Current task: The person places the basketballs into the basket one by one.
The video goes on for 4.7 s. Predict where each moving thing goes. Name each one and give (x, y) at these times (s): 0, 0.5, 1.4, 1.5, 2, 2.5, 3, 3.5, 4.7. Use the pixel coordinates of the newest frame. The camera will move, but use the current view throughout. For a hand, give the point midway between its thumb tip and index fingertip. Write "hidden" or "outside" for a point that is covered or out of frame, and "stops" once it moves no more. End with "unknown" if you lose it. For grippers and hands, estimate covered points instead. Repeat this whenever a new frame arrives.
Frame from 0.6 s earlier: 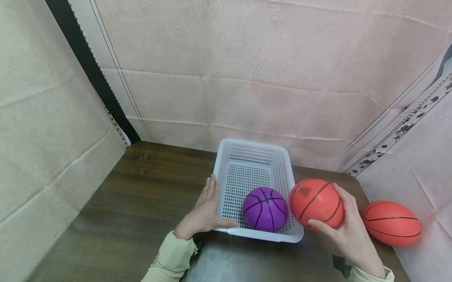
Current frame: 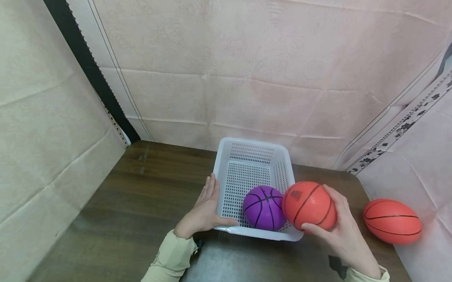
orange mini basketball: (309, 206) (301, 204) (278, 195) (276, 195) (276, 192) (276, 190) (274, 184) stops
right hand: (312, 206) (303, 204) (287, 201) (284, 201) (289, 194) (289, 193) (287, 196) (289, 196) (285, 205)

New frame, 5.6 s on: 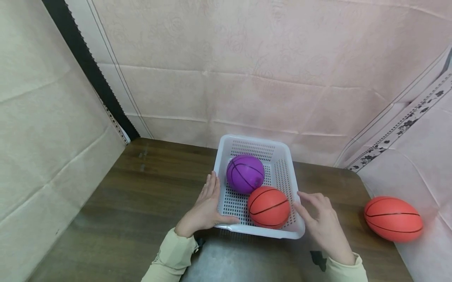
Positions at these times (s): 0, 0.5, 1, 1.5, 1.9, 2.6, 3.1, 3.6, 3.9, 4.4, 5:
right hand: (293, 200) (315, 196) (354, 192) (385, 195) (391, 199) (395, 206) (397, 208) (397, 209) (397, 210) (394, 212) (390, 211)

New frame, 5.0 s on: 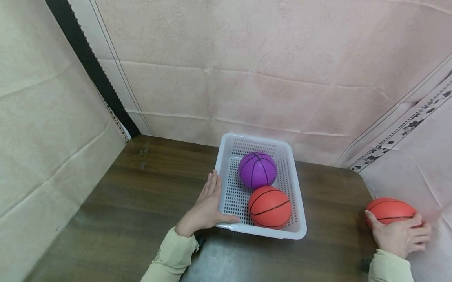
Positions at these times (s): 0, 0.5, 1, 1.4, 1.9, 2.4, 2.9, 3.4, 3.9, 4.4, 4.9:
orange mini basketball: (394, 219) (394, 220) (395, 220) (392, 218) (389, 216) (384, 213) (378, 209) (372, 207) (370, 204) (367, 202) (364, 198)
right hand: (393, 213) (394, 212) (397, 213) (395, 212) (393, 210) (388, 207) (382, 203) (375, 201) (373, 199) (370, 198) (368, 195)

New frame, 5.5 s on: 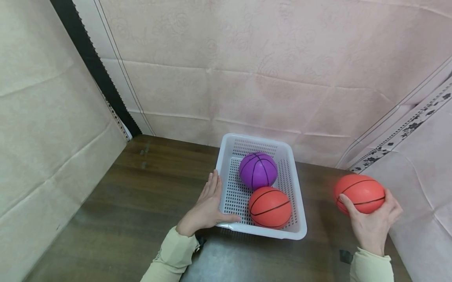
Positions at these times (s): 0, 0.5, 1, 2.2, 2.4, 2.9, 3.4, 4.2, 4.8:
orange mini basketball: (359, 195) (354, 192) (350, 190) (334, 184) (331, 183) (324, 182) (316, 181) (306, 180) (300, 180)
right hand: (363, 192) (358, 189) (353, 188) (336, 183) (333, 183) (326, 181) (318, 182) (307, 180) (300, 181)

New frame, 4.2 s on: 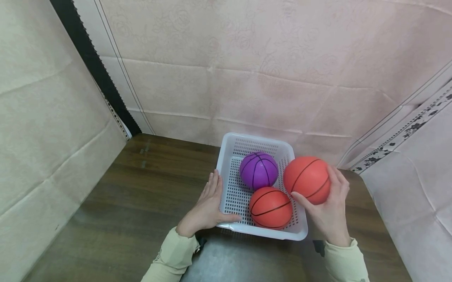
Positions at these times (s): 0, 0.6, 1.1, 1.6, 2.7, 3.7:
orange mini basketball: (307, 180) (301, 180) (297, 179) (294, 177) (290, 174) (275, 172)
right hand: (309, 181) (302, 181) (301, 180) (301, 179) (297, 182) unknown

